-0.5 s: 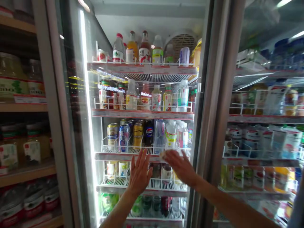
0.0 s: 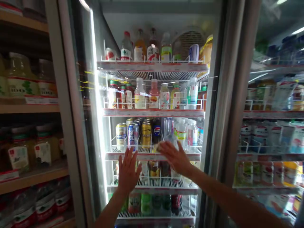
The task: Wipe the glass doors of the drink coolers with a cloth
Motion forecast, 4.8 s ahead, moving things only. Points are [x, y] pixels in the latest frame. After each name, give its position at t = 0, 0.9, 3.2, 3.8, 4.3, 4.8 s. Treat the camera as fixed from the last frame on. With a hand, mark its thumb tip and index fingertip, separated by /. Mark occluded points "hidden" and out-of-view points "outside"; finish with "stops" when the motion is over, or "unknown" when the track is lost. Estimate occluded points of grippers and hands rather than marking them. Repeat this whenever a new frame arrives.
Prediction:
small white cloth: [157, 148] [123, 144] [172, 114] [178, 123] [201, 128] [171, 133]
left hand: [139, 163]/[137, 151] [111, 157]/[105, 147] unknown
right hand: [168, 154]/[158, 147] [133, 151]/[123, 143] [176, 128]/[175, 115] [177, 136]/[176, 124] [184, 141]/[185, 130] [176, 144]/[174, 132]

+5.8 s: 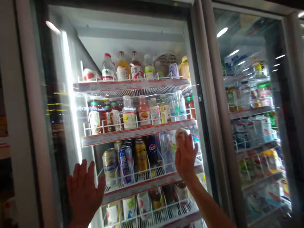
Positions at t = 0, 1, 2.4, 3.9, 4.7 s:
small white cloth: [181, 134] [150, 127] [140, 111] [128, 114] [52, 148]
right hand: [172, 153]/[171, 141] [150, 148]/[144, 135] [145, 131]/[147, 111] [172, 130]/[172, 117] [175, 129]/[174, 120]

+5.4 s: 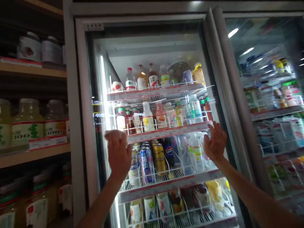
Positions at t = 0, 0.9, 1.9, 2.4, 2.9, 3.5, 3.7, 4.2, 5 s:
small white cloth: [113, 134] [187, 128] [181, 105] [205, 120] [177, 98] [190, 119] [147, 103] [167, 106] [136, 108]
left hand: [136, 148]/[135, 136] [184, 138]/[191, 130] [189, 121]/[191, 112] [198, 126]/[205, 119] [186, 115]/[191, 106] [179, 125]/[185, 117] [164, 119]/[167, 109] [169, 121]/[174, 113] [142, 119]/[145, 108]
right hand: [206, 134]/[209, 123] [216, 137]/[216, 126] [218, 129]/[219, 117] [220, 129]/[220, 117] [220, 129]/[220, 117] [217, 129]/[217, 118] [217, 129]/[217, 118] [216, 129]/[215, 118] [215, 128]/[213, 119]

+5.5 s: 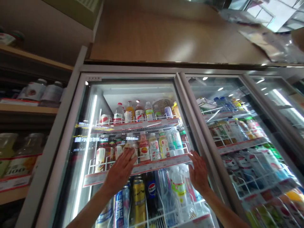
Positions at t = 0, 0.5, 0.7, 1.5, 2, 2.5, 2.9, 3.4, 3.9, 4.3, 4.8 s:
small white cloth: [131, 148] [136, 139] [137, 135] [176, 145] [161, 145] [158, 139] [167, 123] [153, 118] [151, 107] [112, 118] [62, 177]
left hand: [125, 161]/[132, 152] [137, 153]/[143, 144] [143, 150]/[146, 141] [173, 157]/[177, 149] [159, 158]/[165, 151] [155, 164]/[151, 144] [140, 162]/[135, 148] [121, 153]/[116, 141] [105, 158]/[102, 145] [88, 156]/[83, 143] [43, 186]/[37, 168]
right hand: [190, 165]/[188, 155] [190, 165]/[188, 155] [190, 165]/[188, 155] [194, 166]/[194, 153] [197, 174]/[194, 162] [153, 153]/[156, 139] [169, 135]/[167, 124] [156, 127]/[152, 118] [144, 123]/[143, 113] [117, 132]/[111, 121] [83, 166]/[64, 164]

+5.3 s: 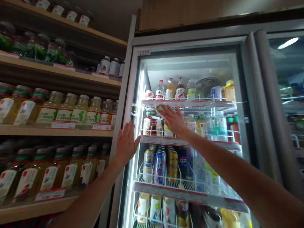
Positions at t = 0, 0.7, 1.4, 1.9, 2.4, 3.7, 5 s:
small white cloth: [161, 109] [219, 115] [232, 136] [223, 167] [214, 146] [160, 176] [236, 175]
left hand: [139, 137]/[135, 125] [182, 143]/[180, 130] [193, 154]/[190, 140] [195, 171]/[195, 157] [183, 170]/[183, 156] [145, 188]/[145, 173] outside/[219, 207]
right hand: [163, 130]/[154, 121] [219, 140]/[210, 128] [238, 160]/[229, 146] [236, 175]/[224, 163] [221, 167]/[212, 153] [172, 190]/[160, 178] [253, 209]/[235, 192]

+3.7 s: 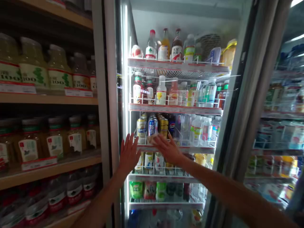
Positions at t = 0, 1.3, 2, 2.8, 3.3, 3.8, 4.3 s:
small white cloth: [152, 139] [212, 132] [281, 88] outside outside outside [298, 90]
left hand: [139, 148]/[138, 137] [195, 165]/[197, 153] [245, 126]/[256, 112] [274, 88]/[274, 77] [271, 88]/[266, 77] [274, 96]/[279, 83] [281, 97]/[274, 85]
right hand: [163, 147]/[153, 140] [218, 151]/[210, 143] [271, 103]/[271, 91] outside outside outside outside

